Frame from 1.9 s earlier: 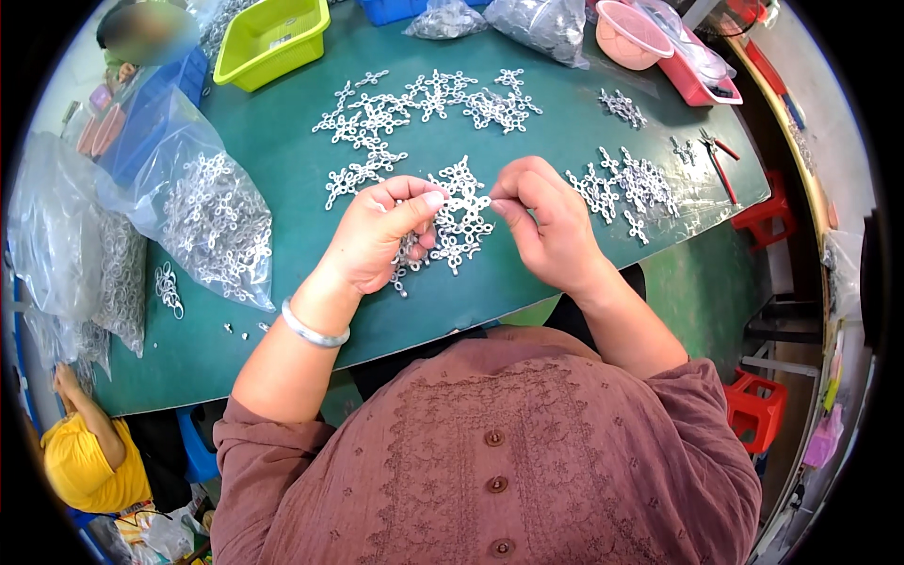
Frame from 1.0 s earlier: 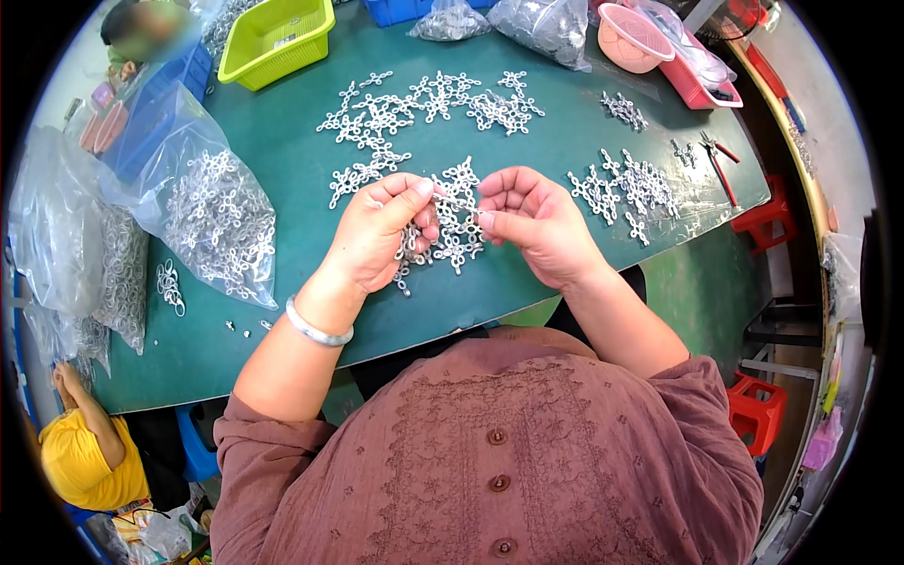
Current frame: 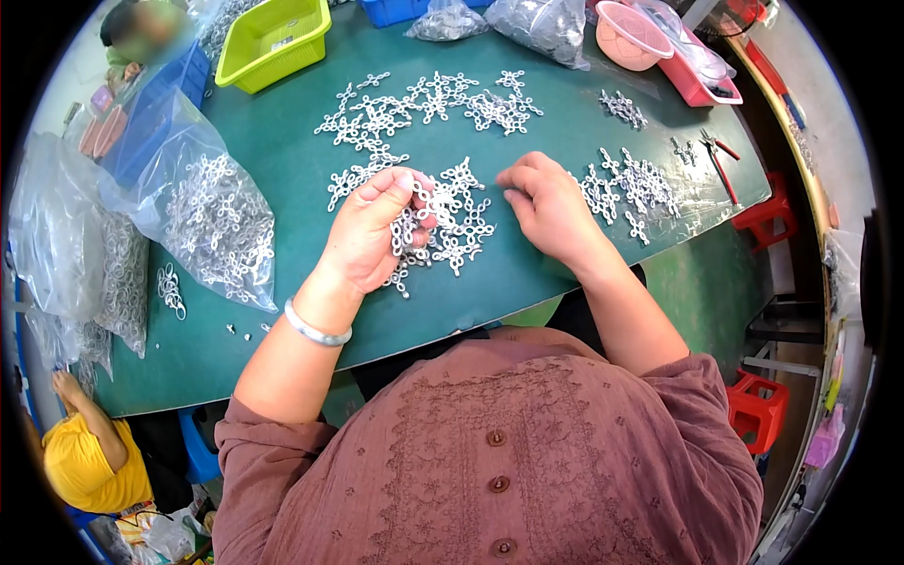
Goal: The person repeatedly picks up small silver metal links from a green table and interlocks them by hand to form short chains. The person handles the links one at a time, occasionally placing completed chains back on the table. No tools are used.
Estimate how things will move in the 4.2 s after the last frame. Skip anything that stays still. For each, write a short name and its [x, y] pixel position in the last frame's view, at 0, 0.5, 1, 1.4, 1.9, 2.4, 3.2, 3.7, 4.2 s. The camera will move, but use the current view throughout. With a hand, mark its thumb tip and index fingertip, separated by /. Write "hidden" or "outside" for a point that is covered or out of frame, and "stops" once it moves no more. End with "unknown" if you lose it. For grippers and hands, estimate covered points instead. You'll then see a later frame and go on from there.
silver knot-shaped metal link: hidden [474, 207] [459, 206] [456, 206] [452, 203] hidden hidden hidden hidden
left hand: [405, 175]/[421, 186] [404, 176]/[423, 172] [432, 191]/[435, 200] [429, 190]/[438, 192] [425, 188]/[440, 183] [399, 172]/[412, 180] [419, 186]/[426, 182] [427, 188]/[436, 190] [425, 186]/[432, 190]
right hand: [511, 193]/[502, 183] [500, 205]/[499, 202] [484, 210]/[483, 211] [481, 215]/[482, 205] [475, 219]/[475, 197] [500, 188]/[497, 179] [513, 173]/[510, 164] [497, 182]/[489, 174] [495, 194]/[488, 178]

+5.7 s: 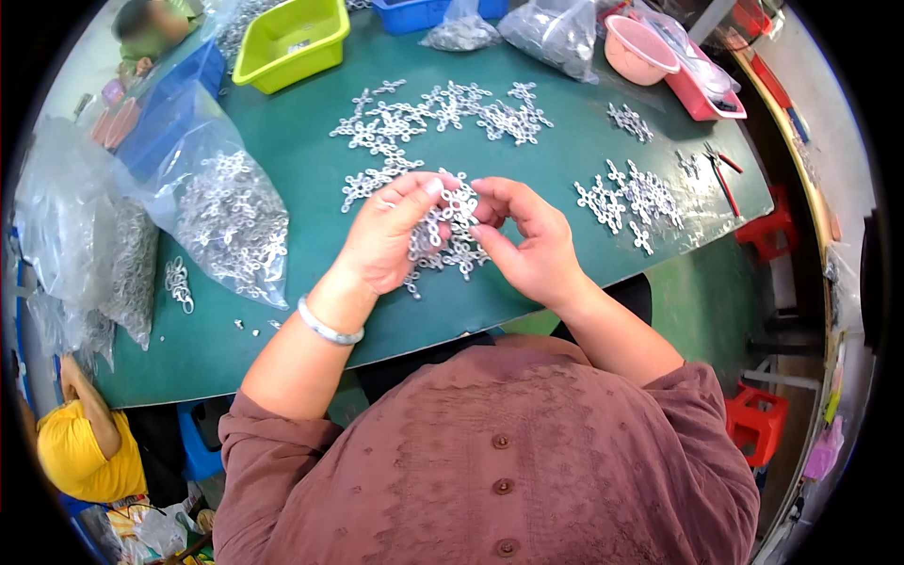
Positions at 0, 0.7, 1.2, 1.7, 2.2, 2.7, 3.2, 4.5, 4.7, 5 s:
bunch of silver metal links: [427, 234] [132, 90] hidden hidden hidden hidden hidden hidden hidden hidden
silver knot-shaped metal link: hidden hidden hidden hidden [439, 200] [466, 222] [471, 233] [474, 226] [471, 224] [436, 187]
left hand: [438, 184]/[452, 187] [142, 56]/[143, 36] [207, 97]/[203, 76] [429, 196]/[427, 188] [416, 188]/[417, 185] [446, 203]/[451, 207] [452, 205]/[458, 209] [453, 205]/[468, 196] [450, 203]/[464, 194] [414, 175]/[431, 171]
right hand: [480, 232]/[478, 190] [529, 218]/[527, 195] [521, 222]/[519, 209] [519, 225]/[517, 214] [517, 226]/[515, 217] [506, 235]/[493, 232] [502, 245]/[482, 257] [494, 246]/[485, 241] [499, 237]/[490, 229] [494, 217]/[492, 209]

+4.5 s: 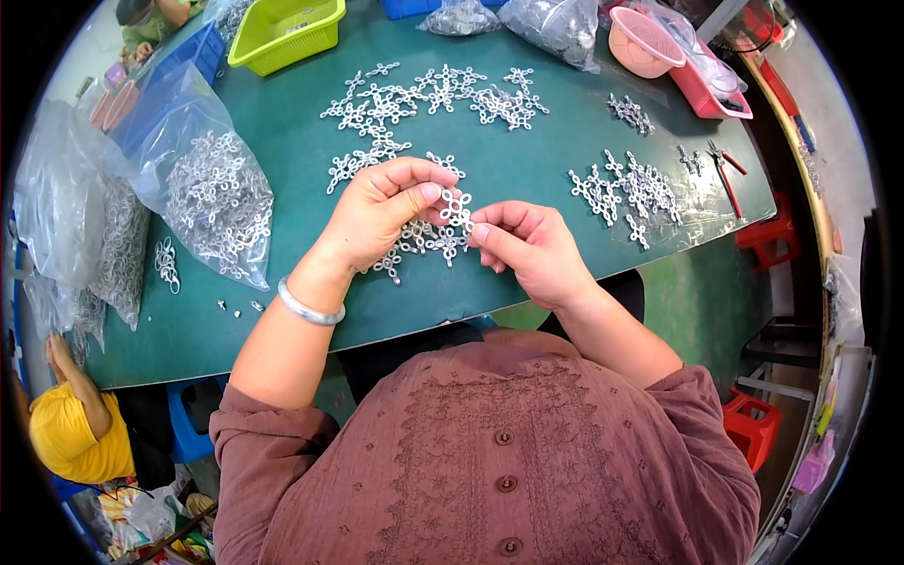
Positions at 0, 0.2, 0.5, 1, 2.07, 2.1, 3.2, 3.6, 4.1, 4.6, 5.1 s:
silver knot-shaped metal link: [456, 209] [453, 207] [418, 168] [390, 192] hidden hidden hidden hidden hidden hidden hidden
left hand: [435, 186]/[451, 178] [432, 184]/[448, 176] [395, 155]/[413, 151] [397, 157]/[407, 157] [406, 157]/[415, 164] [406, 157]/[415, 164] [416, 167]/[426, 168] [420, 171]/[431, 166] [420, 170]/[433, 169] [417, 164]/[426, 171] [422, 165]/[424, 176]
right hand: [476, 230]/[468, 225] [482, 222]/[474, 214] [480, 201]/[478, 193] [470, 192]/[470, 190] [458, 193]/[449, 206] [456, 196]/[447, 208] [470, 198]/[466, 203] [473, 202]/[471, 195] [470, 207]/[469, 187] [457, 219]/[453, 212] [462, 212]/[451, 217]

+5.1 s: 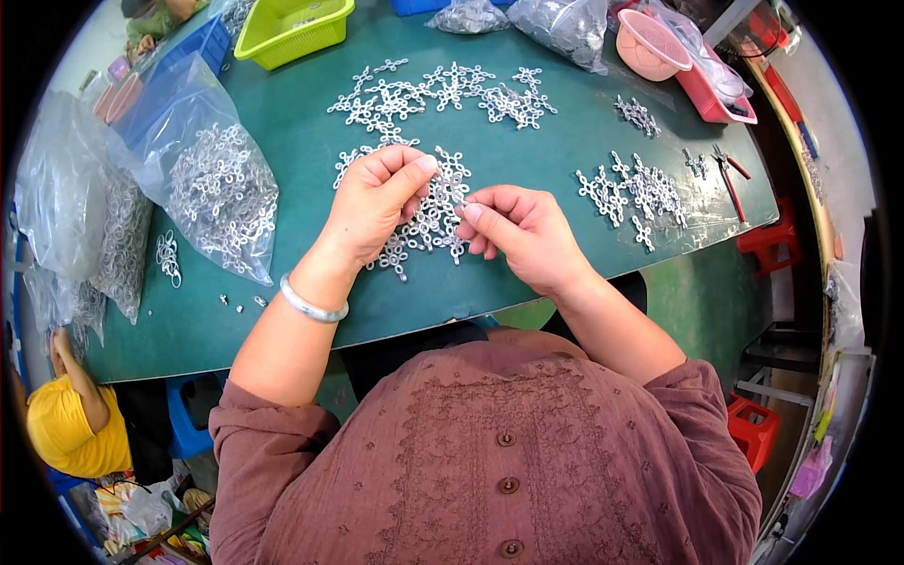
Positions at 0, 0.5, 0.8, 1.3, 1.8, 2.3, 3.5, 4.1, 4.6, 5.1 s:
silver knot-shaped metal link: [448, 189] [450, 189] [449, 191] [508, 143] [553, 176] [553, 201] [563, 204] [542, 192] [463, 195] [446, 192]
left hand: [431, 162]/[433, 173] [431, 162]/[429, 178] [428, 161]/[433, 175] [420, 157]/[436, 169] [417, 157]/[432, 168] [411, 155]/[425, 165] [409, 155]/[421, 166] [423, 169]/[433, 169] [441, 175]/[456, 175] [430, 164]/[447, 175]
right hand: [470, 210]/[458, 214] [474, 209]/[460, 221] [470, 212]/[459, 224] [520, 170]/[503, 173] [565, 194]/[555, 206] [579, 230]/[580, 227] [581, 225]/[585, 225] [560, 220]/[565, 217] [489, 202]/[482, 209] [470, 213]/[462, 218]

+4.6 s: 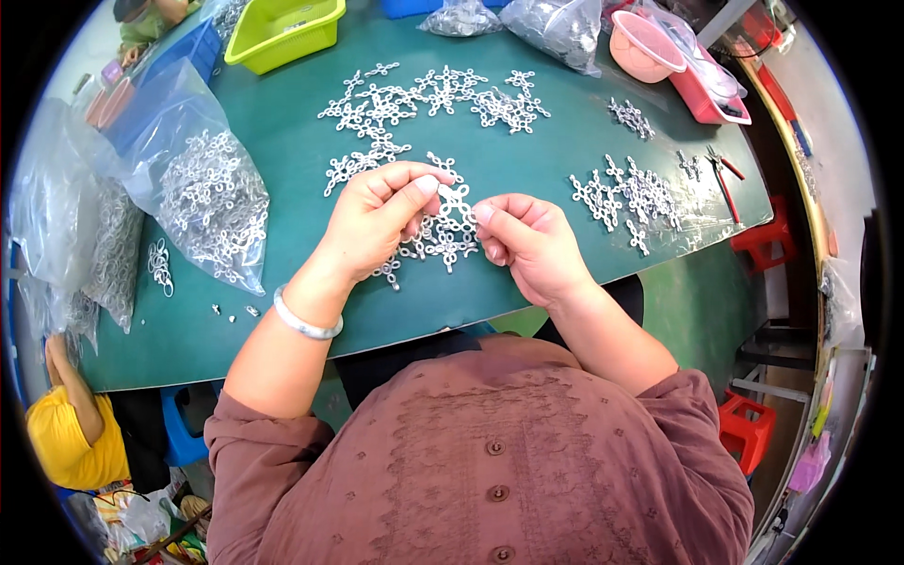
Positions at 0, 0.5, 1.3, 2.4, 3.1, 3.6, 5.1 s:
silver knot-shaped metal link: [455, 202] [437, 200] [488, 118] [523, 112] [443, 187] [463, 192] [556, 205]
left hand: [432, 183]/[447, 181] [421, 172]/[438, 182] [409, 165]/[435, 173] unknown
right hand: [481, 209]/[474, 216] [462, 220]/[453, 226] [497, 152]/[488, 149] [533, 133]/[529, 137] [462, 210]/[458, 213] [498, 207]/[495, 205] [582, 213]/[566, 201]

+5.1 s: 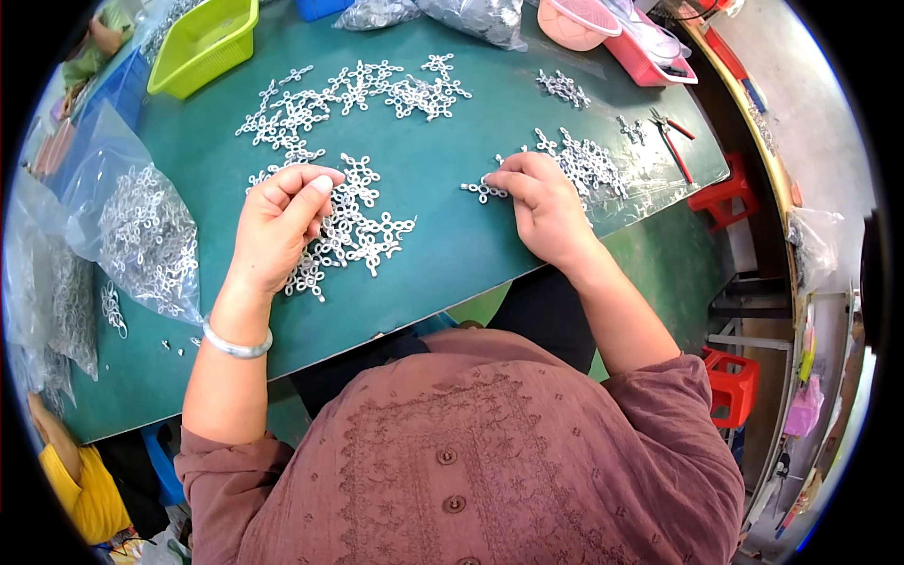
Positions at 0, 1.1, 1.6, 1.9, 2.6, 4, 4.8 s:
silver knot-shaped metal link: [483, 189] [498, 173] [501, 173] [501, 173] [501, 173] [501, 173] [381, 204]
silver knot-shaped metal link: hidden [360, 177] [354, 178] [346, 181] [344, 183] [316, 202] hidden
right hand: [515, 194]/[495, 183] [494, 184]/[498, 165] [382, 193]/[383, 184] [381, 178]/[382, 180] [378, 182]/[379, 186] [520, 190]/[522, 184] [409, 214]/[416, 210]

